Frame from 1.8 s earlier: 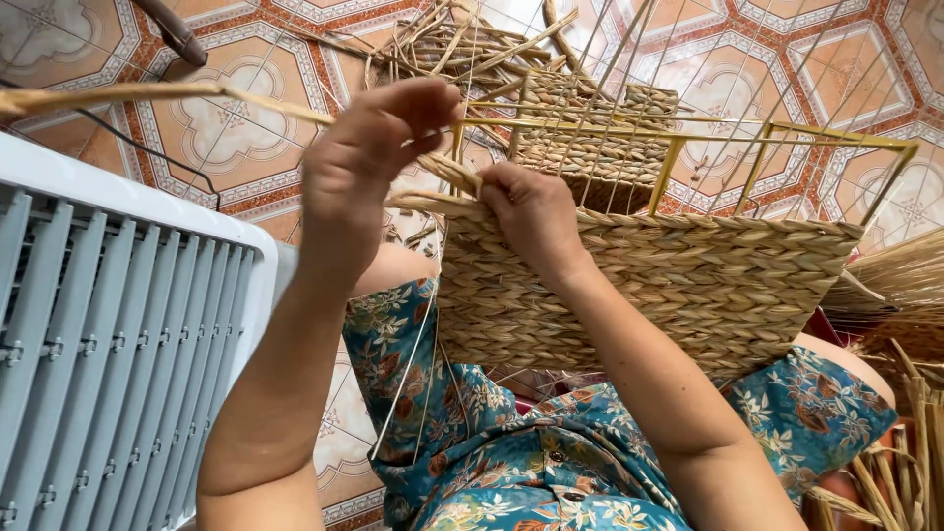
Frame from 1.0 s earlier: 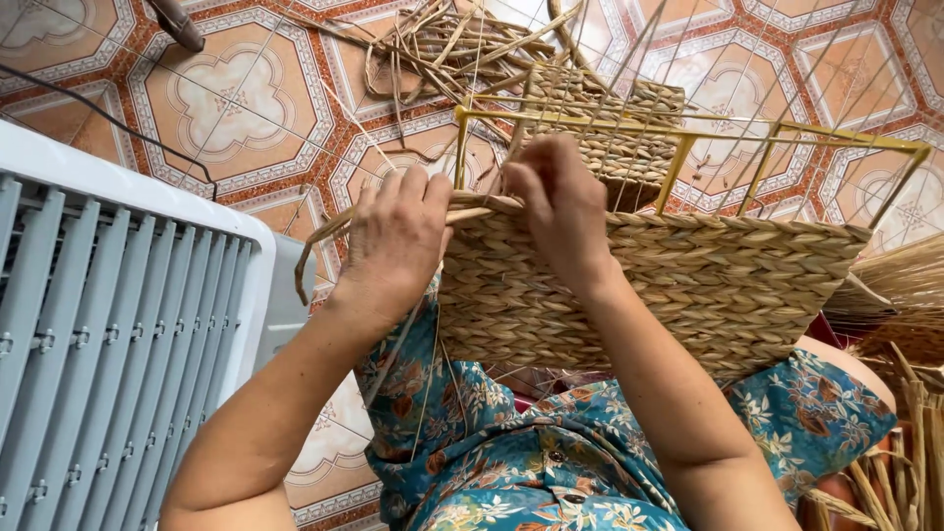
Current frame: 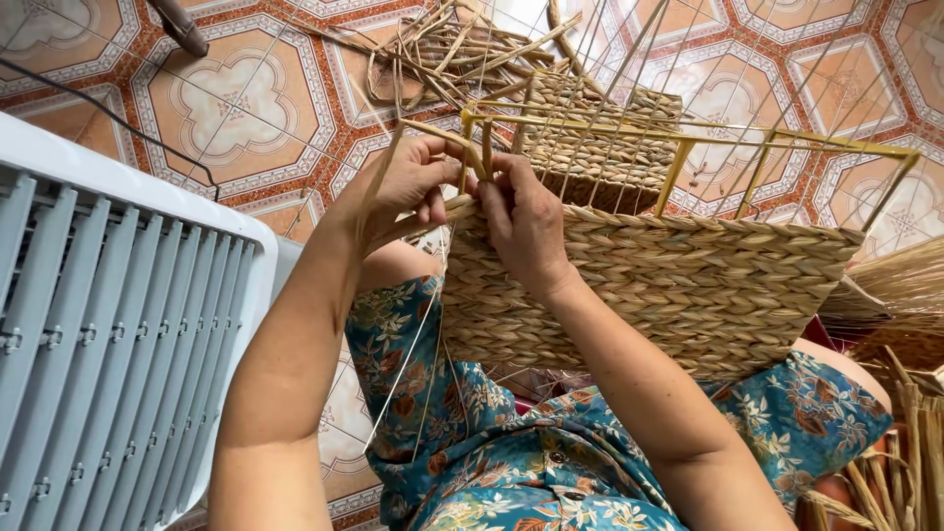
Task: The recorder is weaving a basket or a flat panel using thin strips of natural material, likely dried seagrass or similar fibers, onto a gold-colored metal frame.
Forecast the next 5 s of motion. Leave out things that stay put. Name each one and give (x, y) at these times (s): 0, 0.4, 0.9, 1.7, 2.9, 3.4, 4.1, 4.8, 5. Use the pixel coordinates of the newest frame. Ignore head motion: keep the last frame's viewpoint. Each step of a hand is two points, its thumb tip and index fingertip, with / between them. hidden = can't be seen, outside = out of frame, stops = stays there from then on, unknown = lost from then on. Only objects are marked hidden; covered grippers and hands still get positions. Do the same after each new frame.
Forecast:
thin tapering fiber strand: (376, 184) (367, 164) (377, 170) (532, 74) (312, 250) (350, 241) (400, 235) (409, 236) (408, 251)
thick dried fiber strand: (401, 229) (332, 264) (338, 255) (431, 230) (400, 253) (350, 245) (312, 186) (442, 162) (497, 149)
left hand: (457, 169)/(474, 166) (454, 163)/(458, 153) (438, 169)/(432, 148) (448, 165)/(458, 160) (361, 266)/(369, 247) (431, 245)/(433, 228) (426, 183)/(431, 191) (460, 173)/(467, 165) (452, 186)/(478, 171)
right hand: (484, 180)/(489, 157) (482, 171)/(498, 159) (483, 172)/(500, 159) (474, 180)/(466, 172) (434, 172)/(457, 171) (422, 170)/(441, 164) (435, 171)/(441, 155) (453, 184)/(444, 163) (509, 170)/(512, 154)

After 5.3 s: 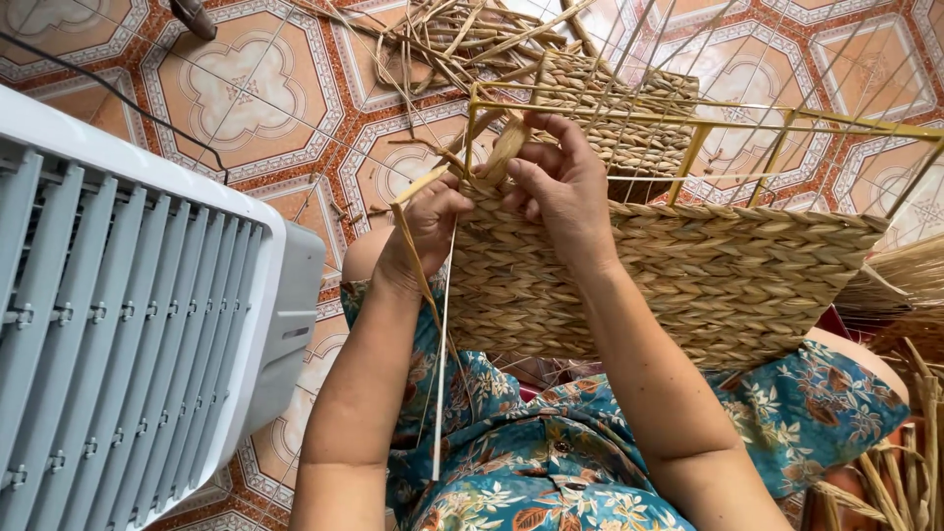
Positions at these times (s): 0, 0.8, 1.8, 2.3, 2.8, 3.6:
thin tapering fiber strand: (409, 243) (397, 234) (390, 241) (379, 249) (526, 252) (599, 270)
thick dried fiber strand: (506, 145) (635, 238) (503, 183) (518, 211) (567, 313) (573, 281)
left hand: (465, 201)/(493, 171) (478, 185)/(495, 181) (483, 190)/(481, 193) (455, 163)/(443, 166) (464, 185)/(468, 150) (493, 170)/(495, 155)
right hand: (515, 166)/(527, 130) (746, 288)/(766, 287) (514, 170)/(545, 174) (530, 231)/(536, 232) (522, 234)/(527, 213) (533, 169)/(520, 138)

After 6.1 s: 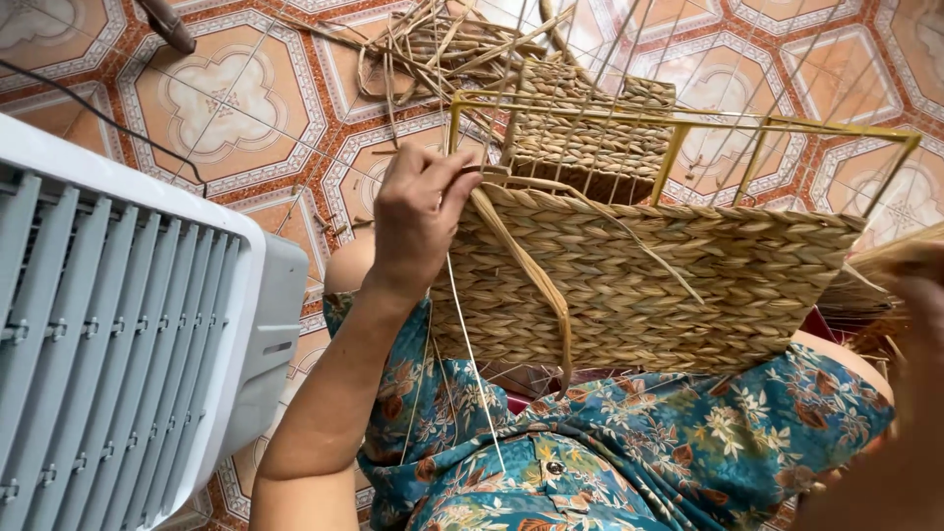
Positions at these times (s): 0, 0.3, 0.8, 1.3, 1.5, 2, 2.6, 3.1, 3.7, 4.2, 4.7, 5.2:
thin tapering fiber strand: (612, 218) (525, 190) (427, 324) hidden hidden hidden hidden hidden hidden hidden hidden hidden
thick dried fiber strand: (543, 280) (541, 280) (519, 286) (519, 210) (567, 158) (556, 52) (614, 182) (694, 177) (592, 58) (581, 253) (594, 250) (579, 215)
long dried fiber strand: hidden (724, 235) (700, 236) (703, 243) (625, 206) (707, 278) (633, 247) (694, 271) (729, 144) (751, 119) (780, 213) (792, 216)
left hand: (475, 176)/(471, 155) (477, 178)/(475, 169) (472, 189)/(470, 180) (488, 165)/(490, 160) (504, 187)/(502, 182) (486, 154)/(488, 155) (517, 172)/(526, 171) (503, 144)/(499, 122) (514, 167)/(514, 158) (526, 160)/(531, 158) (539, 168)/(548, 169) (525, 180)/(534, 146)

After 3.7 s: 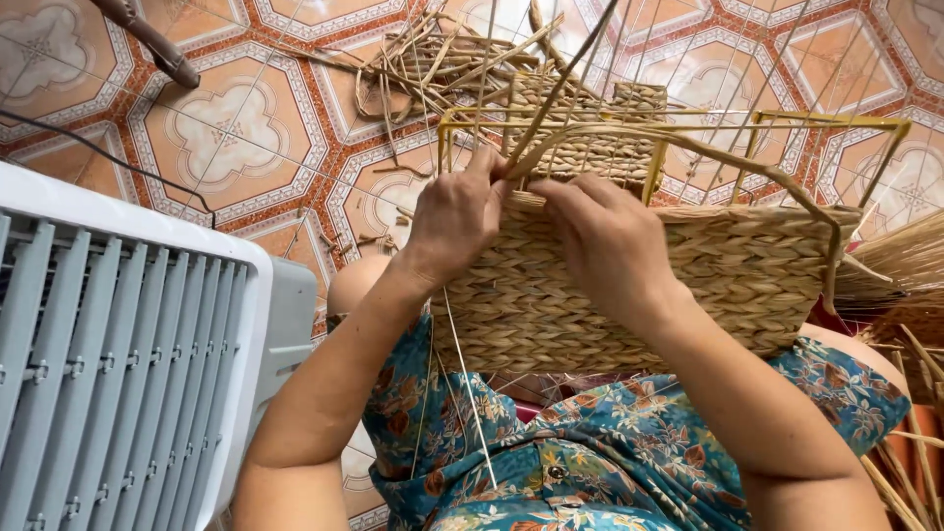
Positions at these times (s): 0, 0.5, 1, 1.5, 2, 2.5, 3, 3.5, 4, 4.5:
thick dried fiber strand: (568, 74) (570, 265) (583, 260) (566, 228) (654, 112) (640, 83) (619, 203) (635, 227) (623, 221) (754, 271)
long dried fiber strand: (708, 150) (727, 126) (764, 216) (774, 219) (785, 215) (735, 267) (630, 255) (648, 260) (803, 213) (777, 102)
left hand: (500, 184)/(499, 174) (510, 177)/(516, 174) (524, 184)/(534, 183) (510, 197)/(517, 162) (517, 184)/(520, 168) (519, 178)/(523, 177) (535, 191)/(542, 187) (527, 163)/(524, 154) (570, 217)/(572, 170) (558, 191)/(549, 181)
right hand: (559, 191)/(552, 178) (610, 170)/(595, 171) (587, 213)/(594, 198) (592, 254)/(595, 234) (573, 176)/(569, 159) (558, 171)/(552, 161) (623, 207)/(632, 165) (618, 245)/(640, 218) (643, 196)/(647, 194) (591, 173)/(586, 160)

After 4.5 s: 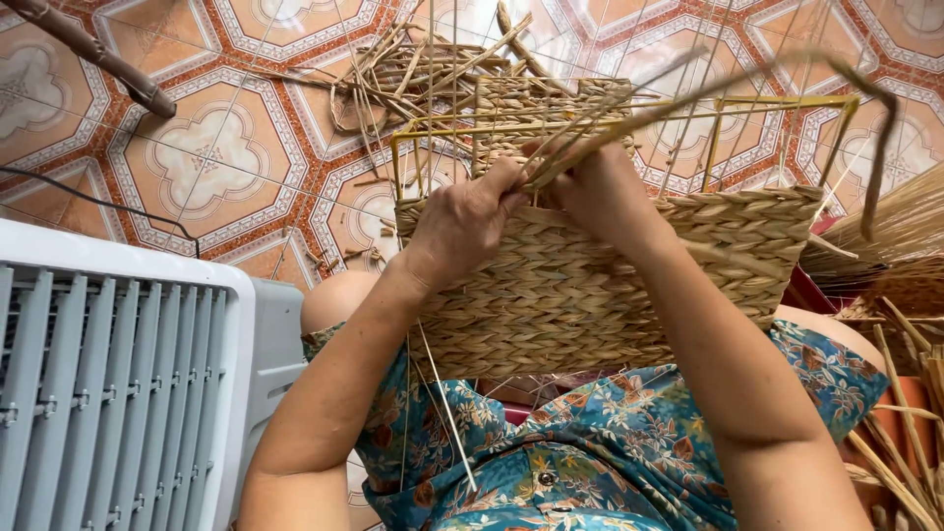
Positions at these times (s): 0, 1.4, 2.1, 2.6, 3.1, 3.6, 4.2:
thick dried fiber strand: (715, 255) (585, 233) (661, 106) (601, 204) (617, 214) (671, 223) (685, 226)
long dried fiber strand: (723, 86) (747, 256) (723, 271) (636, 252) (629, 252) (645, 255) (644, 256)
left hand: (519, 191)/(509, 182) (513, 179)/(511, 155) (532, 190)/(535, 181) (547, 194)/(552, 192) (536, 171)/(537, 155) (573, 175)/(582, 146) (575, 179)/(586, 158)
right hand: (553, 170)/(547, 157) (603, 243)/(616, 217) (576, 177)/(579, 168) (615, 179)/(617, 159) (626, 215)/(646, 202) (629, 58)/(617, 30) (617, 108)/(598, 89)

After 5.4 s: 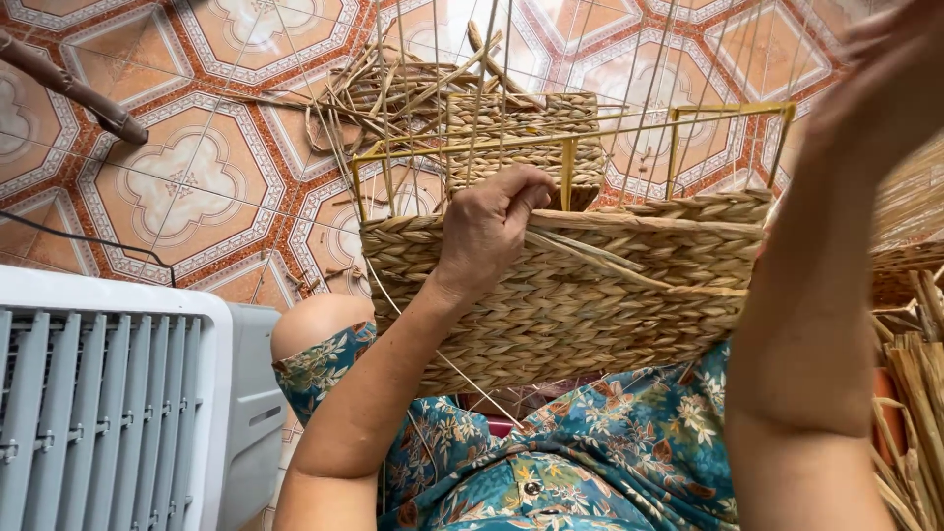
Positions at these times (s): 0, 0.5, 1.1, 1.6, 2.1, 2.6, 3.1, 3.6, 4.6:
thick dried fiber strand: (649, 223) (651, 216) (701, 216) (581, 145) (600, 227) (599, 230) (588, 178) (538, 134) (642, 218)
long dried fiber strand: (619, 271) (630, 265) (601, 230) (674, 143) (803, 168) (758, 191) (742, 230) (730, 228) (644, 258)
left hand: (544, 189)/(552, 182) (533, 192)/(533, 174) (530, 190)/(535, 189) (528, 192)/(527, 184) (533, 195)/(537, 199) (528, 177)/(528, 179) (561, 220)/(559, 199) (552, 181)/(548, 182) (384, 289)/(340, 260)
right hand: (662, 121)/(658, 122) (725, 200)/(740, 175) (598, 243)/(604, 223) (569, 185)/(565, 172) (613, 180)/(611, 163) (617, 229)/(641, 225) (599, 175)/(612, 174) (601, 153)/(584, 138) (750, 211)/(730, 211)

